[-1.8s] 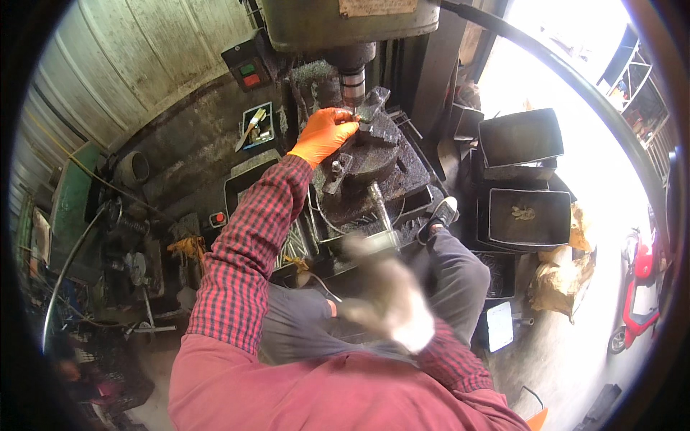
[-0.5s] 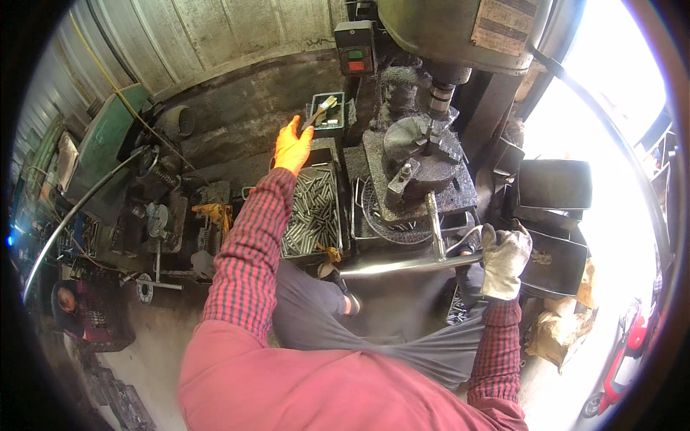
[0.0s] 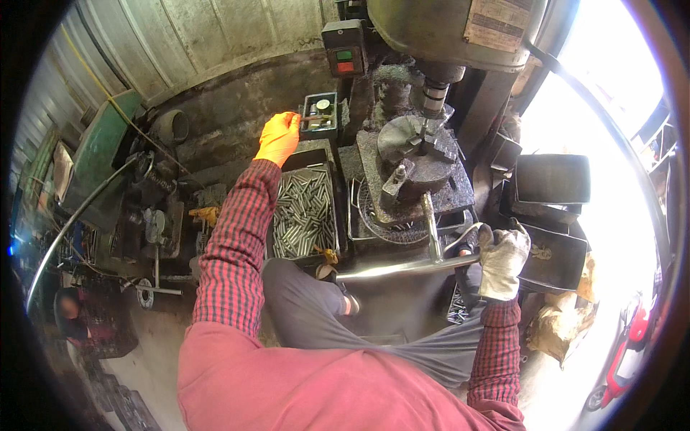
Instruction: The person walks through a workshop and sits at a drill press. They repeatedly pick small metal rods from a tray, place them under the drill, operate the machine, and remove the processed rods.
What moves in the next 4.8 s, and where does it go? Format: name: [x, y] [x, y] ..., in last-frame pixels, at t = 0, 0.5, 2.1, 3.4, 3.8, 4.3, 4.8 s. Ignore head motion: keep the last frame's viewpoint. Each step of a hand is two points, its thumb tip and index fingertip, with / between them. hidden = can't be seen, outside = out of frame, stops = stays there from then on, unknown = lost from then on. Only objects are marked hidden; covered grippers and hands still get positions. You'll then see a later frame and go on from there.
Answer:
steel T-handle chuck wrench: [412, 267] [411, 267] [433, 265] stops
long drill press feed lever: [623, 142] [623, 142] [604, 192] [588, 189] [583, 189] [576, 189] [574, 189]
left hand: [298, 116]/[295, 117] [291, 121]/[288, 122] [276, 139]/[250, 135] [259, 209]/[259, 216] stops

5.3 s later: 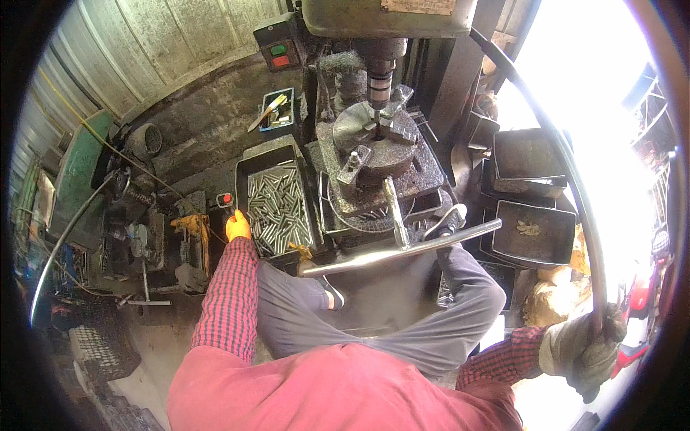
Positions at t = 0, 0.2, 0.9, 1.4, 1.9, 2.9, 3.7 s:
long drill press feed lever: [568, 159] [571, 160] [581, 161] [588, 164] [598, 159] [624, 161] [621, 134]
left hand: [237, 209]/[239, 217] [236, 209]/[238, 217] [236, 210]/[238, 218] [237, 209]/[238, 217] [236, 209]/[239, 217] [236, 209]/[238, 217] [368, 267]/[367, 258]
right hand: [616, 318]/[602, 340] [615, 325]/[605, 345] [619, 348]/[618, 353] [628, 364]/[629, 352] unknown

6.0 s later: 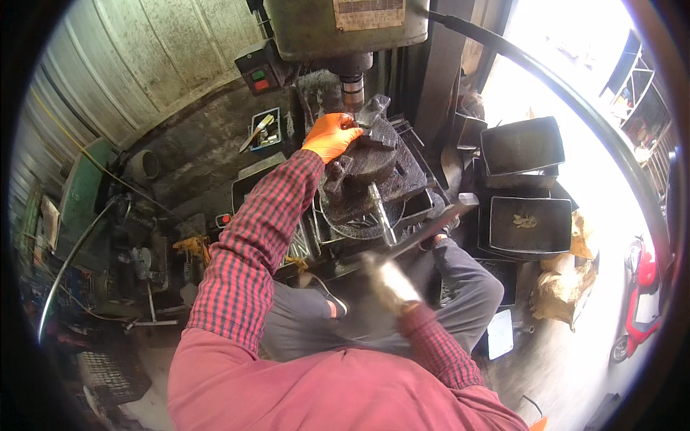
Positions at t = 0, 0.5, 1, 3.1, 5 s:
small wooden-handled brush: [257, 131] [257, 131] [257, 131] [265, 143] [258, 132]
steel T-handle chuck wrench: [408, 244] [373, 256] [397, 247] [373, 258] [388, 255]
long drill press feed lever: [598, 121] [598, 121] [598, 121] [598, 121] [569, 141]
left hand: [361, 131]/[353, 129] [362, 131]/[356, 130] [353, 129]/[347, 121] [246, 147]/[245, 145] [228, 205]/[222, 206]
right hand: [359, 262]/[364, 262] [395, 252]/[402, 234] [445, 206]/[458, 194] [437, 218]/[455, 227] unknown

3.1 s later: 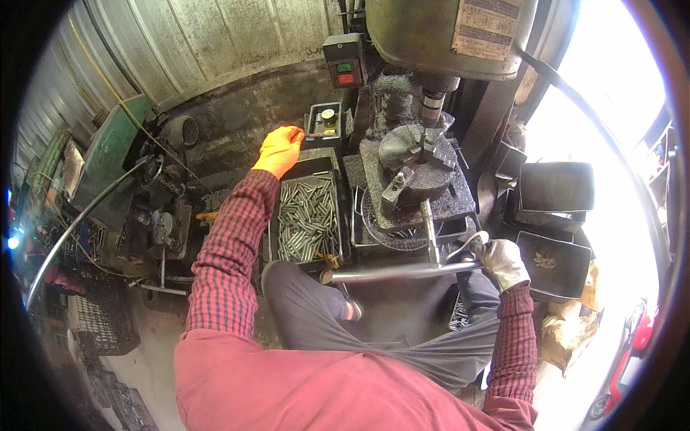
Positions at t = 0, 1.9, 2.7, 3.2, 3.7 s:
small wooden-handled brush: [319, 135] [311, 121] stops
steel T-handle chuck wrench: [410, 272] [425, 271] stops
long drill press feed lever: [623, 156] [611, 199] [600, 195] [593, 195] [586, 194]
left hand: [301, 135]/[299, 132] [267, 188]/[259, 188] [270, 218]/[260, 218] stops

